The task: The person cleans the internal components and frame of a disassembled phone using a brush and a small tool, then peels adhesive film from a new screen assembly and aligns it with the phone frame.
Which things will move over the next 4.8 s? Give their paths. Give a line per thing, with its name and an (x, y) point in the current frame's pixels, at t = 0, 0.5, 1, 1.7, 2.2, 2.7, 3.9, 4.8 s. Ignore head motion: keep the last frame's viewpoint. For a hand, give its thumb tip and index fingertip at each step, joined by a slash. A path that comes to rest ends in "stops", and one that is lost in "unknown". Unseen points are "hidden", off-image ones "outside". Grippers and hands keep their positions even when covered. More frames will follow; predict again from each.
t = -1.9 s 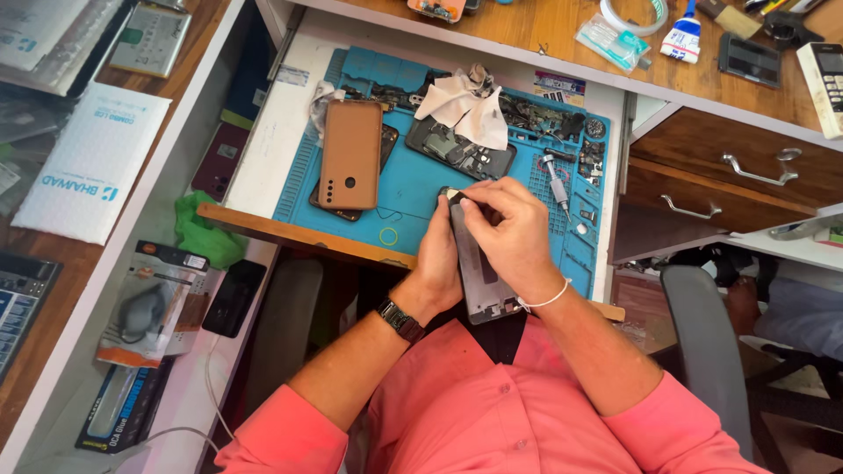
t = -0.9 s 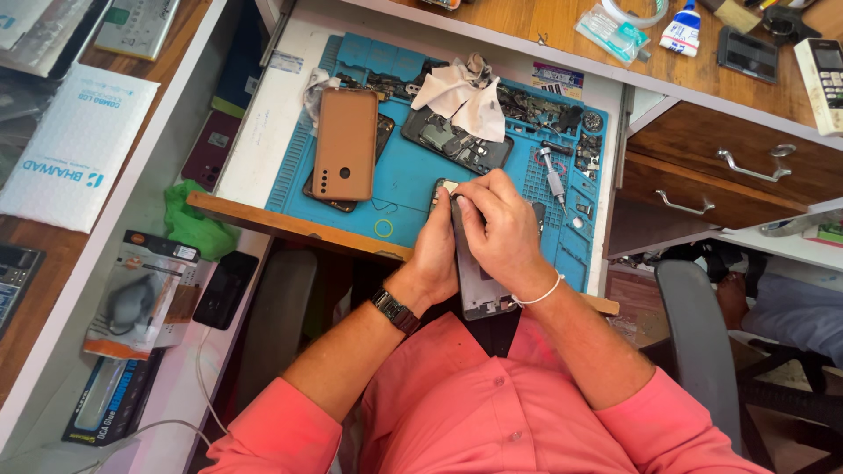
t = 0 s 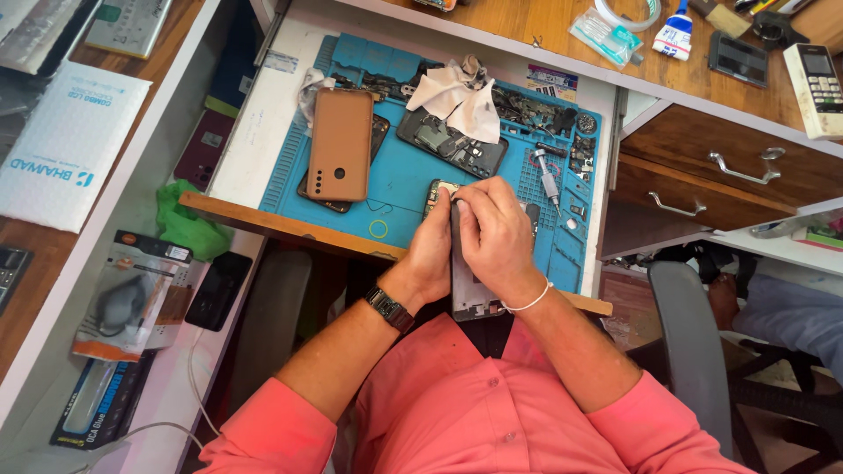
right hand: (462, 202)/(461, 193) (462, 203)/(461, 196) (460, 194)/(459, 188) (461, 213)/(460, 204) (457, 214)/(456, 205) (459, 214)/(458, 204) (462, 216)/(461, 207) (460, 220)/(459, 212)

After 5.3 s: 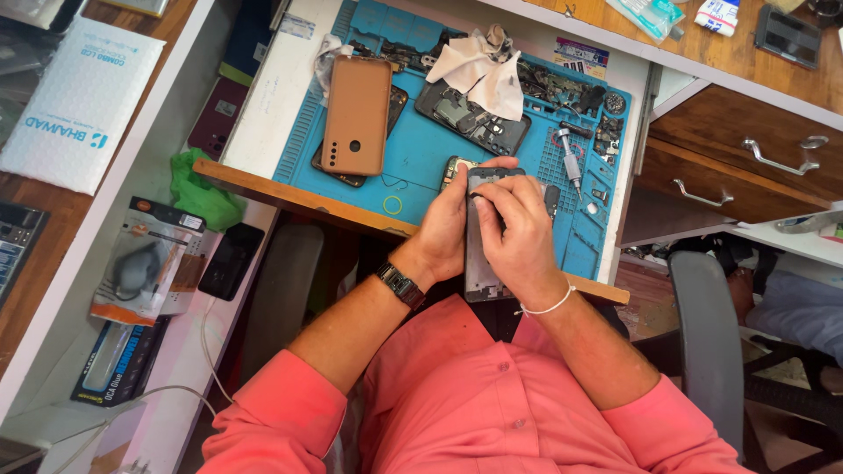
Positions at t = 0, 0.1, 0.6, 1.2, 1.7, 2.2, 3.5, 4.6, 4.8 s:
right hand: (479, 200)/(479, 189) (478, 201)/(478, 191) (483, 201)/(483, 192) (483, 203)/(483, 192) (481, 212)/(482, 203) (479, 197)/(481, 186) (478, 192)/(479, 184) (482, 203)/(481, 192) (487, 173)/(491, 161)

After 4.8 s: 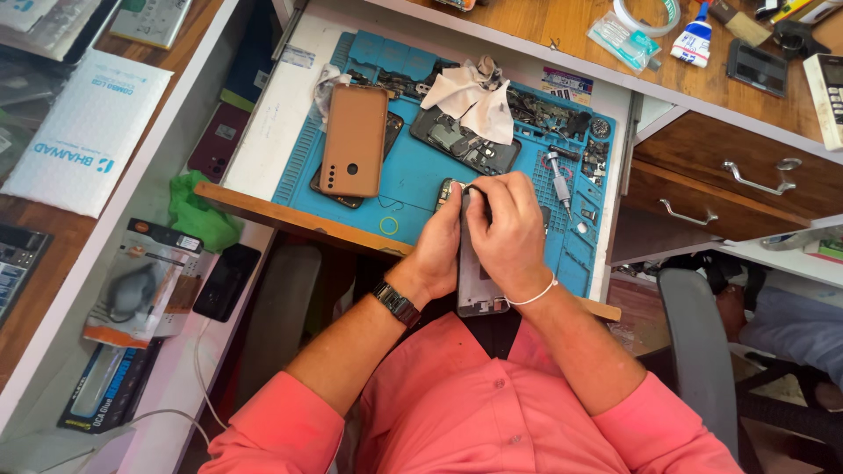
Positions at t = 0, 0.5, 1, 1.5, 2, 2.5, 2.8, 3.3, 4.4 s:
grey phone frame: (486, 252) (485, 254) (486, 248) (485, 249) (484, 246) (481, 246) (480, 247) (476, 246) (477, 234)
left hand: (453, 185)/(500, 195) (456, 183)/(507, 187) (450, 179)/(504, 178) (448, 179)/(501, 177) (444, 179)/(497, 177) (442, 179)/(495, 176) (441, 179)/(495, 178) (444, 182)/(491, 182) (432, 169)/(484, 161)
right hand: (475, 194)/(478, 183) (473, 210)/(474, 201) (470, 222)/(470, 213) (466, 236)/(466, 228) (467, 224)/(467, 216) (458, 257)/(458, 247) (460, 251)/(459, 239) (463, 215)/(464, 204) (458, 231)/(457, 220)

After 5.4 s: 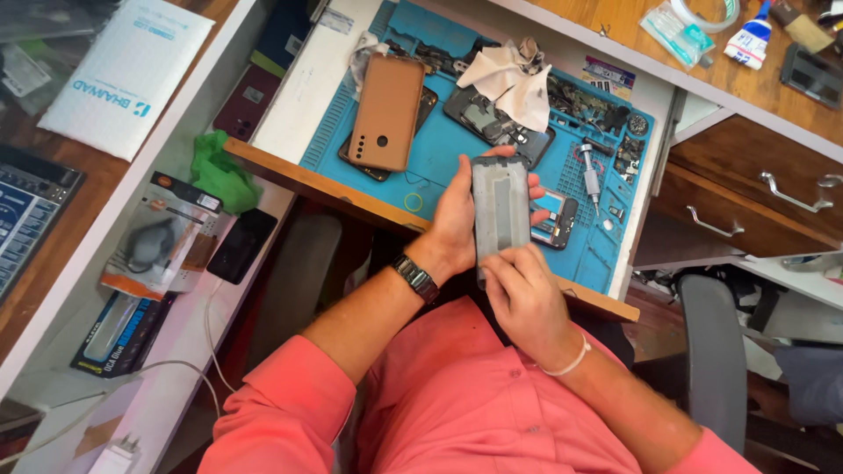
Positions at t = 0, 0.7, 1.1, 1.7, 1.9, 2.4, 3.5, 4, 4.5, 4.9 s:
right hand: (486, 268)/(485, 257) (490, 255)/(491, 247) (489, 262)/(489, 253) (491, 267)/(491, 256) (493, 276)/(489, 267) (510, 259)/(507, 251) (489, 274)/(488, 264) (497, 282)/(495, 276) (493, 275)/(492, 267) (488, 284)/(488, 274)

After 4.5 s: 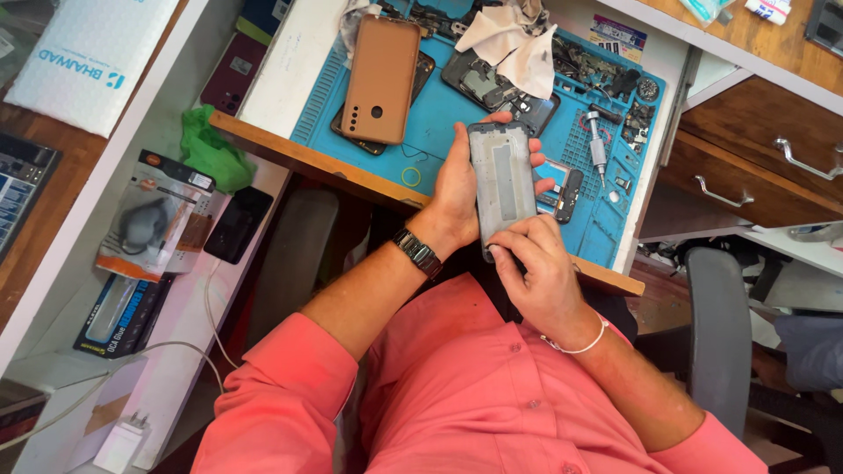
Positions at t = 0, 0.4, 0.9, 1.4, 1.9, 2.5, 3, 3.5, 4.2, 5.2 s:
left hand: (455, 122)/(511, 116) (457, 123)/(511, 117) (454, 124)/(510, 119) (451, 123)/(505, 116) (453, 124)/(507, 119) (452, 121)/(505, 116) (461, 125)/(512, 125) (454, 123)/(507, 119) (455, 129)/(511, 126) (470, 129)/(524, 135)
right hand: (495, 248)/(494, 240) (490, 258)/(491, 248) (492, 255)/(492, 246) (491, 250)/(490, 241) (492, 232)/(493, 223) (493, 244)/(492, 232) (486, 212)/(486, 200) (482, 248)/(479, 233) (481, 235)/(480, 218) (493, 140)/(496, 129)

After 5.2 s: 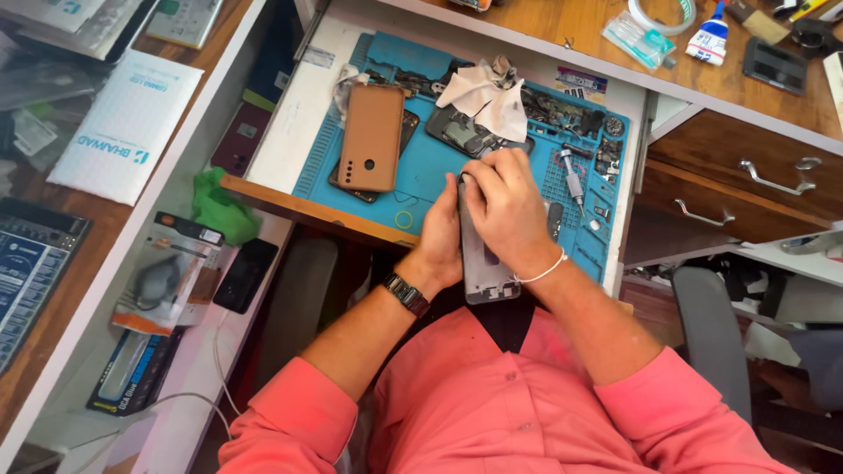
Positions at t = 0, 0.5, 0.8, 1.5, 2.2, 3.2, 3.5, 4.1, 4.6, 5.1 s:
grey phone frame: (489, 238) (488, 240) (488, 241) (486, 237) (488, 235) (490, 240) (488, 248) (479, 243) stops
clear and teal plastic packet: (639, 41) (639, 41) (639, 41) (639, 41) (639, 41) (639, 41) (639, 41) (639, 41) (653, 57) (646, 32)
left hand: (450, 175)/(499, 176) (450, 177)/(497, 178) (452, 176)/(501, 177) (452, 167)/(500, 171) (444, 171)/(494, 169) (454, 171)/(502, 172) (454, 172)/(508, 176) (425, 163)/(493, 171) (421, 165)/(487, 170) (416, 167)/(479, 167)
right hand: (468, 184)/(469, 175) (472, 190)/(470, 180) (472, 205)/(472, 194) (473, 257)/(469, 245) (476, 287)/(472, 278) (505, 315)/(499, 304) (541, 343)/(529, 329) (591, 419)/(586, 386) (646, 79)/(645, 66) (637, 50)/(638, 44)

